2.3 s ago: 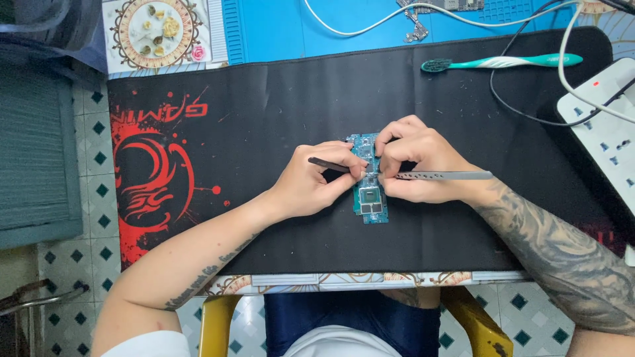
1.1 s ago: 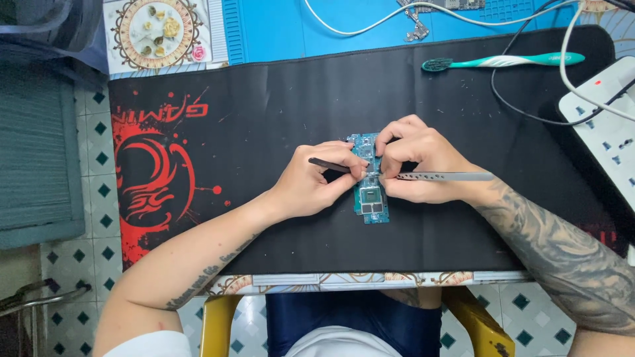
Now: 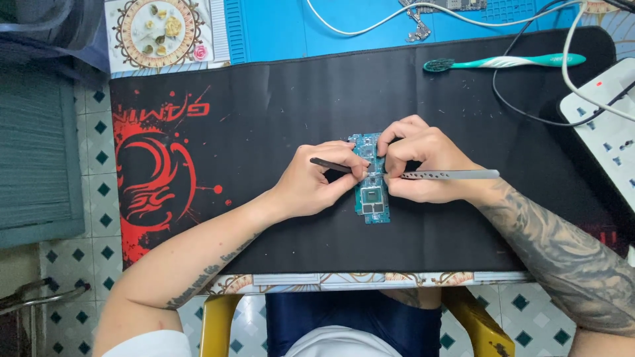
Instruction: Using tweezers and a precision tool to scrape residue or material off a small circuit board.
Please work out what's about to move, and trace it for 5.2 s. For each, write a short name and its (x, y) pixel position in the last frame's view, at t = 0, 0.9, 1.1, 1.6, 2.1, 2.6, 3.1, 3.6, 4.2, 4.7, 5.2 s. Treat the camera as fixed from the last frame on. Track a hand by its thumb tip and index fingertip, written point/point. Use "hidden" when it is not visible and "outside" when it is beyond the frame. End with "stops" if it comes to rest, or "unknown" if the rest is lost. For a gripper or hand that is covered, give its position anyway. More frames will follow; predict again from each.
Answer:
silver metal scalpel: (437, 175) (438, 174) (439, 174) (432, 177) (433, 177) (445, 157) (435, 166) stops
right hand: (387, 175)/(397, 184) (389, 175)/(398, 183) (389, 174)/(398, 184) (386, 175)/(393, 186) (384, 176)/(393, 186) (395, 169)/(404, 170) (392, 175)/(404, 178) stops

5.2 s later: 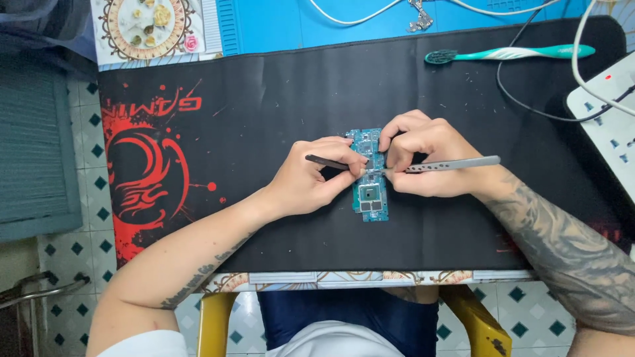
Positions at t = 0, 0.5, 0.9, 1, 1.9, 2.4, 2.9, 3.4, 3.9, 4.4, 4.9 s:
right hand: (391, 170)/(402, 178) (391, 171)/(403, 179) (390, 172)/(401, 180) (386, 171)/(398, 179) (393, 164)/(394, 166) (395, 168)/(405, 174) stops

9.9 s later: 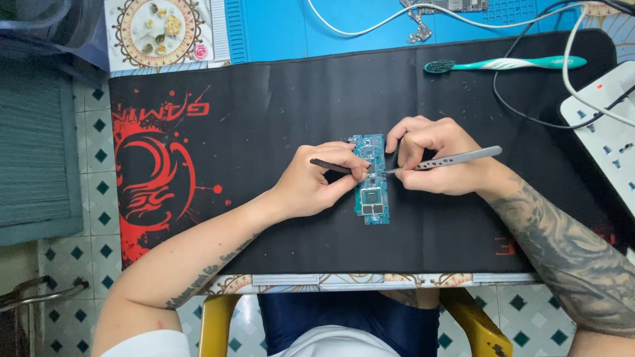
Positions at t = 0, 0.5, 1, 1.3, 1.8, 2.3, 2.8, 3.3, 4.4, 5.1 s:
black tweezers: (340, 169) (340, 168) (340, 168) (340, 168) (340, 168) (341, 169) (340, 169) (340, 169) (335, 181) (329, 179)
silver metal scalpel: (442, 162) (440, 164) (438, 165) (436, 166) (434, 166) (435, 167) (436, 167) (438, 165) (435, 126) (433, 135)
right hand: (399, 172)/(408, 178) (398, 173)/(407, 179) (396, 175)/(407, 180) (395, 174)/(405, 180) (394, 173)/(406, 178) (395, 175)/(404, 179) (396, 174)/(406, 180) (397, 174)/(408, 180) (408, 113)/(404, 108) (402, 122)/(401, 124)

